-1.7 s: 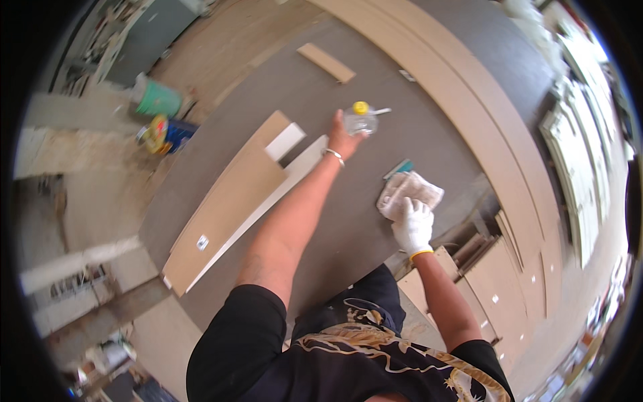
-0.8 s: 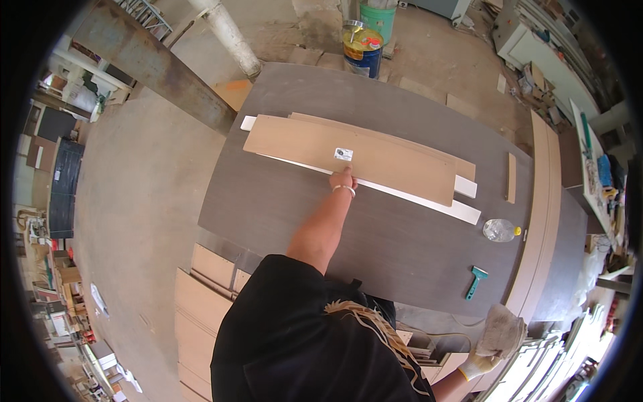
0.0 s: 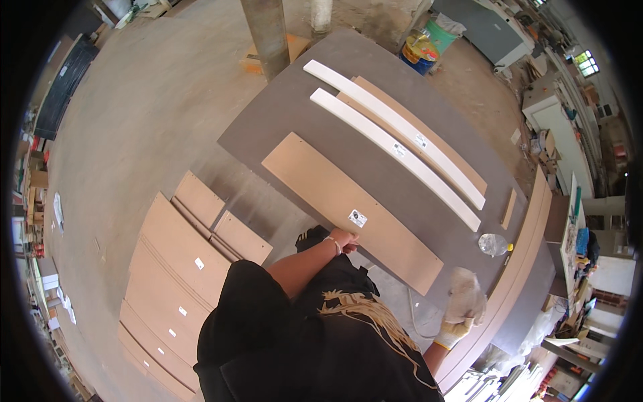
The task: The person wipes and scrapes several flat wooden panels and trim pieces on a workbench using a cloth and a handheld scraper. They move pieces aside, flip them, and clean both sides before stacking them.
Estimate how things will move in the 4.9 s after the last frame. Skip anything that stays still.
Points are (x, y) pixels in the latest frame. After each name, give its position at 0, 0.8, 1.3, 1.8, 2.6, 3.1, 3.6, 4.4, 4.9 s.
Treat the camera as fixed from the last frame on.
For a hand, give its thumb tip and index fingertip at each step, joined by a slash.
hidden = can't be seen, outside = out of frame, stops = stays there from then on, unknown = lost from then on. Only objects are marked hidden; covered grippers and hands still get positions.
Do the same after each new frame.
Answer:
wide tan wooden panel: (354, 209) (362, 212) (363, 208) (365, 207) (380, 230) (405, 244) (409, 236) (418, 238) (416, 236)
beige cleaning cloth: (464, 295) (457, 253) (448, 253) (448, 291) (389, 338) (438, 330) (464, 311) stops
small flat metal blade: (493, 253) (493, 253) (493, 253) (493, 253) (493, 253) (493, 253) (477, 258) (445, 266) hidden
left hand: (359, 232)/(357, 237) (374, 239)/(372, 216) (312, 161)/(307, 144) (305, 175)/(295, 151) (365, 222)/(369, 200) (411, 247)/(423, 234) (401, 238)/(409, 222) (405, 240)/(415, 223) (407, 241)/(415, 224)
right hand: (471, 315)/(473, 299) (472, 276)/(461, 259) (461, 262)/(451, 252) (444, 305)/(456, 289) (403, 349)/(404, 337) (441, 322)/(443, 325) (488, 253)/(492, 251) (439, 272)/(440, 267) (441, 271)/(441, 266)

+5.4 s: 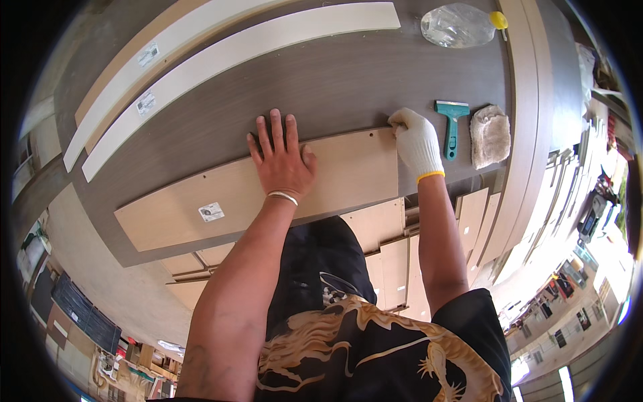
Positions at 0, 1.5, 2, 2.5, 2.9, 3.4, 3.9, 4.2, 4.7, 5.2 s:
wide tan wooden panel: (259, 188) (259, 188) (259, 189) (259, 190) (258, 189) (257, 190) (256, 191) (254, 193) (243, 193) (242, 187)
small flat metal blade: hidden (396, 130) (396, 126) hidden hidden hidden hidden hidden (423, 54) (423, 54)
right hand: (399, 124)/(393, 118) (401, 137)/(396, 137) (399, 134)/(393, 136) (399, 132)/(394, 135) (400, 132)/(397, 137) (397, 125)/(395, 131) (400, 135)/(396, 135) (402, 127)/(398, 127) (458, 118)/(466, 107) (474, 134)/(485, 121)

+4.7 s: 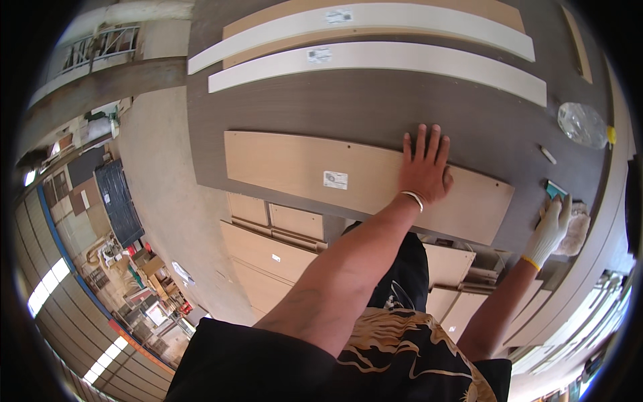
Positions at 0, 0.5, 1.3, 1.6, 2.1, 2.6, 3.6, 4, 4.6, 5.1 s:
wide tan wooden panel: (367, 179) (368, 174) (373, 180) (380, 177) (391, 177) (388, 175) (377, 173) (358, 171) (344, 159) (343, 156)
beige cleaning cloth: (574, 228) (576, 225) (581, 219) (571, 271) (462, 256) (572, 227) stops
teal handheld scraper: (555, 193) (555, 193) (555, 193) (555, 193) (555, 193) (555, 193) (511, 199) (476, 178) (388, 150) (320, 142)
left hand: (446, 170)/(443, 137) (448, 165)/(446, 135) (399, 177)/(400, 147) (397, 174)/(398, 143) (396, 172)/(394, 143) (395, 171)/(401, 142) (357, 192)/(349, 166) (366, 192)/(356, 166) (388, 210)/(389, 187) (394, 209)/(404, 187)
right hand: (556, 202)/(564, 195) (559, 222)/(571, 215) (574, 220)/(579, 216) (568, 297)/(574, 283) (477, 276)/(484, 255) (557, 229)/(574, 232) (515, 210)/(512, 189) (491, 189)/(480, 172) (424, 160)/(408, 145) (357, 146)/(346, 134)

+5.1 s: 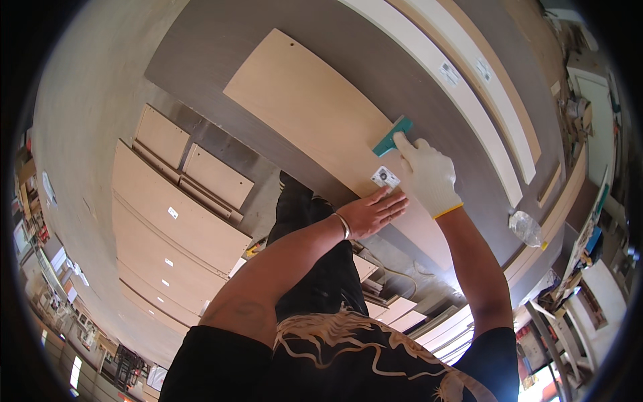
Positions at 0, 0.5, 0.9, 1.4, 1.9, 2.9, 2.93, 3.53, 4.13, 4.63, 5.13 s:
wide tan wooden panel: (352, 146) (366, 152) (376, 150) (365, 151) (389, 182) (380, 177) (382, 178) (378, 165) (369, 156) (360, 149) (372, 144)
teal handheld scraper: (396, 139) (305, 56) (211, 1) (269, 182) (448, 253) (441, 197) (441, 194) (440, 190) (436, 190) (373, 111) (241, 55)
left hand: (382, 221)/(404, 207) (392, 232)/(411, 214) (395, 230)/(414, 212) (388, 229)/(403, 208) (429, 222)/(443, 202) (334, 167)/(327, 136) (336, 167)/(328, 136) (348, 171)/(339, 141) unknown
right hand: (406, 158)/(401, 141) (327, 71)/(314, 56) outside (283, 205)/(274, 177) (437, 268)/(454, 248) (447, 220)/(446, 205) (445, 216)/(445, 201) (441, 206)/(441, 193) (441, 206)/(438, 192) (390, 128)/(379, 109) (277, 53)/(263, 35)

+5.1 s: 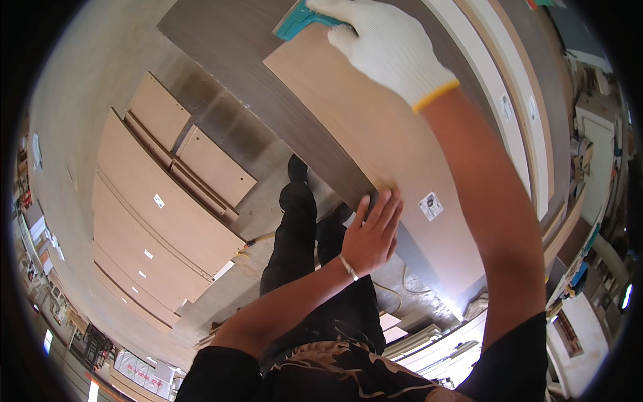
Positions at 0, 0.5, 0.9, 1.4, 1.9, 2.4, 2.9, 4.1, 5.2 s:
wide tan wooden panel: (412, 161) (406, 163) (392, 159) (413, 153) (433, 163) (427, 157) (435, 129) (402, 209) (411, 206)
teal handheld scraper: (304, 17) (450, 251) (430, 267) (416, 230) (416, 239) (384, 186) (281, 67) (400, 253) (433, 272)
left hand: (393, 234)/(401, 203) (397, 275)/(415, 254) (416, 301)/(423, 292) (425, 295)/(434, 287) (426, 290)/(429, 289) (429, 292)/(438, 285) (430, 281)/(454, 275) (354, 216)/(379, 195) (403, 170)/(428, 144)
right hand: (347, 30)/(333, 5) (446, 266)/(451, 244) (427, 284)/(430, 263) (418, 257)/(418, 230) (425, 262)/(421, 238) (402, 217)/(392, 187) (311, 86)/(296, 62) (385, 244)/(384, 239) (432, 260)/(431, 262)

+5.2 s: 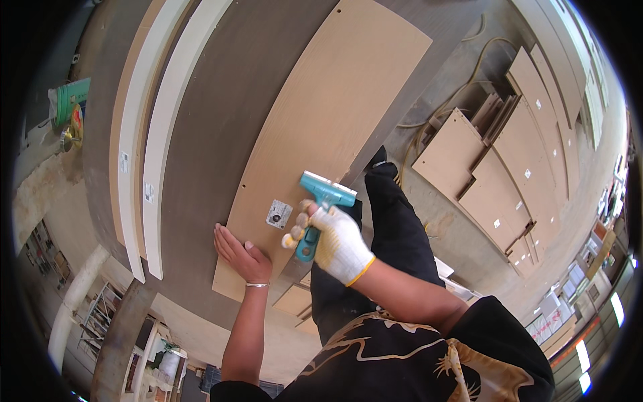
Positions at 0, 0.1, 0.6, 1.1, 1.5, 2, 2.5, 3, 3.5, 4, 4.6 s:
wide tan wooden panel: (301, 156) (301, 156) (299, 150) (298, 151) (299, 145) (304, 147) (300, 160) (287, 188) stops
beige cleaning cloth: outside outside outside outside outside outside outside (480, 15) (504, 105) (518, 105) (459, 66)
teal handheld scraper: (321, 203) (321, 197) (376, 111) (473, 46) (473, 108) (471, 41) outside stops
left hand: (247, 240)/(222, 225) (247, 240)/(221, 226) (246, 242)/(220, 228) (243, 243)/(217, 230) (273, 230)/(242, 214) (362, 199)/(327, 180) (354, 216)/(319, 203) (366, 230)/(333, 202) (530, 236)/(522, 193) (466, 111)/(468, 66) (279, 17)/(262, 17)
right hand: (311, 197)/(313, 199) (307, 200)/(312, 199) (355, 115)/(360, 109) (459, 46)/(459, 43) (474, 120)/(469, 118) (462, 57)/(459, 51) outside (523, 20)/(507, 9) (527, 118)/(507, 104) (573, 217)/(493, 140) (473, 69)/(458, 48)

